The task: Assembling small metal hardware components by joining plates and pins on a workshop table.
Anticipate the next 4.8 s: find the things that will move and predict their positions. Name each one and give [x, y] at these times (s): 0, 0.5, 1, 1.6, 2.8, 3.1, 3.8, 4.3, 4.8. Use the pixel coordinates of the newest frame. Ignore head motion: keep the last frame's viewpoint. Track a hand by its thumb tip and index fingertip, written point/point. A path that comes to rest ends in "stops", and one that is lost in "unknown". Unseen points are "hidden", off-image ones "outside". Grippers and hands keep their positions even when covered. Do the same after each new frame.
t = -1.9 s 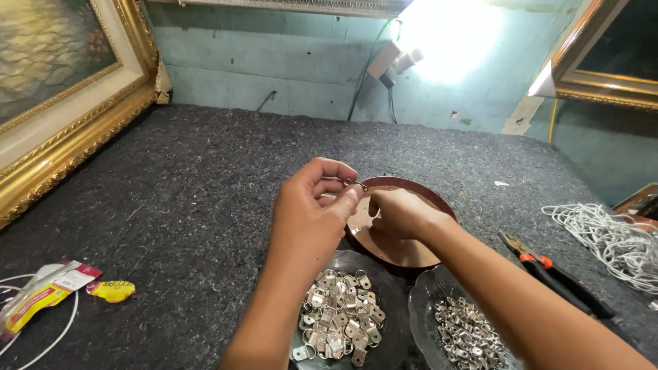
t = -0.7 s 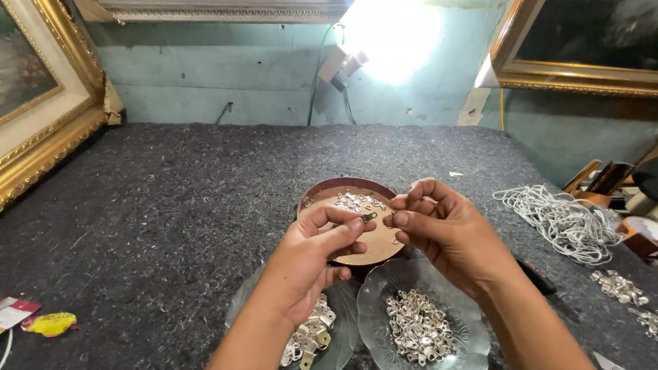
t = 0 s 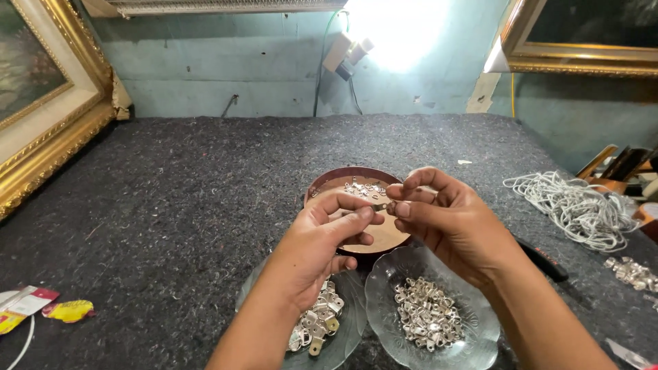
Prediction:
small folded metal hanger plate: [378, 208] [376, 204] [381, 211] [384, 213] [383, 215] [381, 212] [374, 220] [373, 219] [375, 214]
small metal D-ring: [391, 208] [394, 207] [390, 212] [393, 217] [386, 214] [378, 214] stops
left hand: [372, 212]/[367, 209] [366, 206]/[367, 203] [374, 214]/[373, 215] [379, 220]/[372, 218] [378, 220]/[373, 213] [371, 217]/[367, 211] [369, 224]/[357, 215] [366, 214]/[338, 203] [366, 213]/[348, 199]
right hand: [400, 210]/[409, 191] [405, 201]/[416, 184] [401, 209]/[409, 186] [399, 218]/[409, 185] [392, 216]/[400, 193] [399, 195]/[384, 202] [381, 221]/[396, 232] [381, 219]/[364, 215] [382, 214]/[382, 226]

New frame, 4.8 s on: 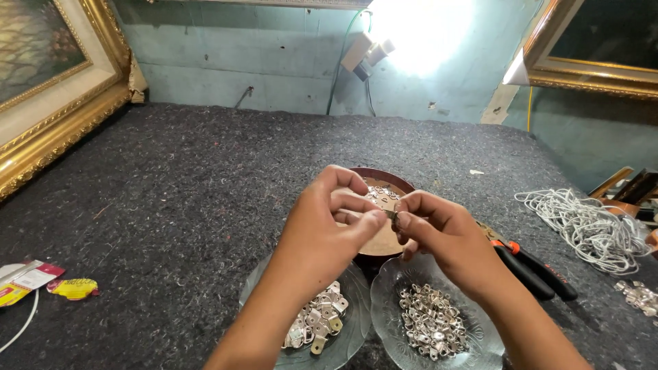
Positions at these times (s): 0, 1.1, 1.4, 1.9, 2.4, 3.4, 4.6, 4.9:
small folded metal hanger plate: [391, 215] [403, 221] [395, 222] [397, 221] [403, 226] [404, 218] [403, 211] [400, 211]
left hand: [384, 213]/[366, 197] [401, 222]/[373, 202] [387, 220]/[364, 191] [385, 223]/[371, 191] [393, 229]/[372, 195] [398, 221]/[374, 191] [393, 206]/[355, 196] [391, 204]/[354, 197]
right hand: [397, 215]/[395, 227] [404, 223]/[410, 230] [405, 223]/[402, 224] [400, 228]/[399, 232] [412, 229]/[427, 238] [412, 214]/[417, 227] [405, 223]/[430, 218] [406, 221]/[445, 227]

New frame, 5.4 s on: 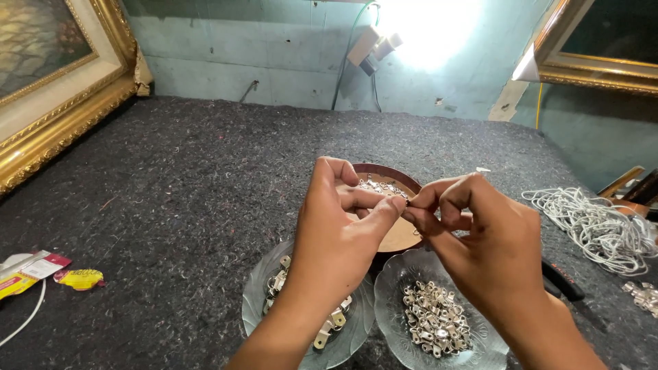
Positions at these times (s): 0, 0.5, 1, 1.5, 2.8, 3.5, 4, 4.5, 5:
small folded metal hanger plate: [407, 203] [415, 206] [413, 201] [415, 201] [426, 217] [423, 204] [429, 204] [425, 207] [442, 224]
left hand: [399, 198]/[359, 189] [406, 199]/[367, 187] [404, 195]/[364, 186] [408, 200]/[364, 186] [419, 209]/[383, 195] [408, 194]/[407, 192] [420, 198]/[422, 206] [413, 195]/[413, 206] [432, 209]/[432, 218]
right hand: [411, 210]/[457, 226] [418, 217]/[465, 235] [414, 217]/[450, 234] [413, 212]/[458, 230] [428, 231]/[482, 247] [428, 215]/[430, 215] [428, 216]/[437, 211] [430, 210]/[424, 217] [440, 221]/[453, 236]

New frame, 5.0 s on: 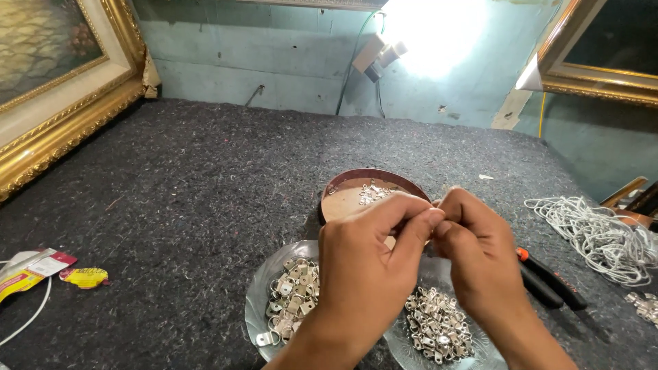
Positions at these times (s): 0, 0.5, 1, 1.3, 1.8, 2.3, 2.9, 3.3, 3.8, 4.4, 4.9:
small folded metal hanger plate: [443, 229] [458, 244] [470, 257] hidden hidden hidden hidden hidden hidden hidden hidden
small metal D-ring: hidden hidden hidden hidden hidden hidden [375, 193] [434, 164] [432, 159] [430, 153] [417, 153]
small folded metal hanger plate: hidden hidden hidden hidden hidden hidden hidden hidden hidden [407, 153] [406, 140]
left hand: [434, 214]/[434, 223] [423, 216]/[426, 224] [395, 203]/[398, 209] [392, 200]/[394, 208] [366, 183]/[360, 180] [344, 173]/[340, 173] [340, 168]/[337, 168] [365, 185]/[369, 187] [397, 212]/[398, 212] [409, 155]/[404, 147] [404, 147]/[382, 131]
right hand: [442, 227]/[454, 242] [437, 226]/[447, 243] [493, 263]/[473, 265] [499, 227]/[494, 234] [409, 189]/[400, 199] [377, 203]/[375, 206] [380, 200]/[375, 195] [431, 163]/[432, 173] [460, 158]/[453, 159] [433, 158]/[434, 158] [419, 156]/[428, 158]

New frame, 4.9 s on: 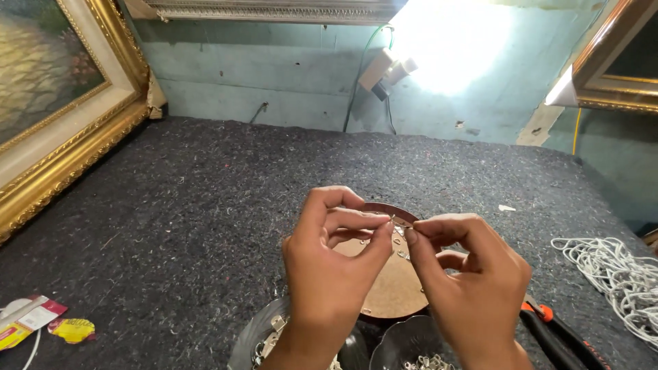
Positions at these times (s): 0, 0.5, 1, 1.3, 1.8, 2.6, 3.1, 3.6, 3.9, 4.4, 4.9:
small metal D-ring: [409, 228] [415, 236] [410, 248] [418, 278] [402, 228] [398, 242] [402, 242] [400, 238] stops
small folded metal hanger plate: [393, 220] [408, 235] [404, 251] [416, 282] [401, 227] [396, 239] [400, 239] stops
left hand: [391, 227]/[364, 209] [404, 246]/[374, 230] [396, 247]/[402, 245] [415, 274]/[417, 275] [394, 231]/[395, 232] [391, 237]/[392, 241] [390, 240]/[396, 246] [387, 242]/[401, 230] [391, 245]/[404, 234] [396, 244]/[409, 234] [399, 242]/[402, 237]
right hand: [412, 232]/[421, 236] [418, 238]/[434, 242] [410, 255]/[423, 251] [422, 277]/[431, 267] [413, 238]/[408, 225] [402, 243]/[397, 243] [399, 250]/[405, 252] [405, 243]/[406, 236] [410, 242]/[408, 239] [416, 241]/[410, 240] [411, 242]/[406, 240]

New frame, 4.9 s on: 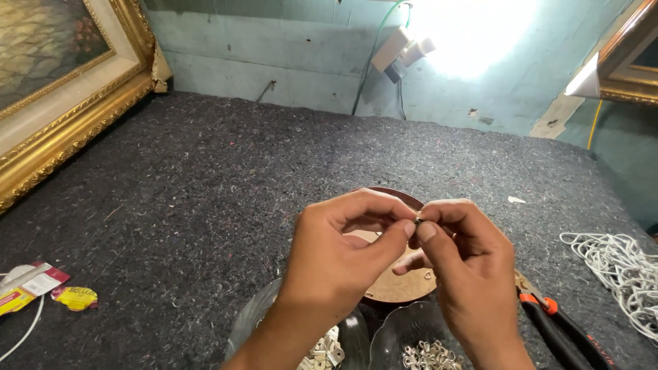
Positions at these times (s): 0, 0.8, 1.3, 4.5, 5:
small metal D-ring: [417, 221] [401, 218] hidden hidden hidden
small folded metal hanger plate: [417, 221] [399, 214] hidden hidden hidden
left hand: [412, 225]/[416, 220] [392, 209]/[394, 215] [412, 223]/[410, 232] unknown
right hand: [423, 227]/[417, 224] [405, 226]/[400, 224] [416, 231]/[410, 243] [344, 201]/[358, 214] [338, 207]/[354, 210]

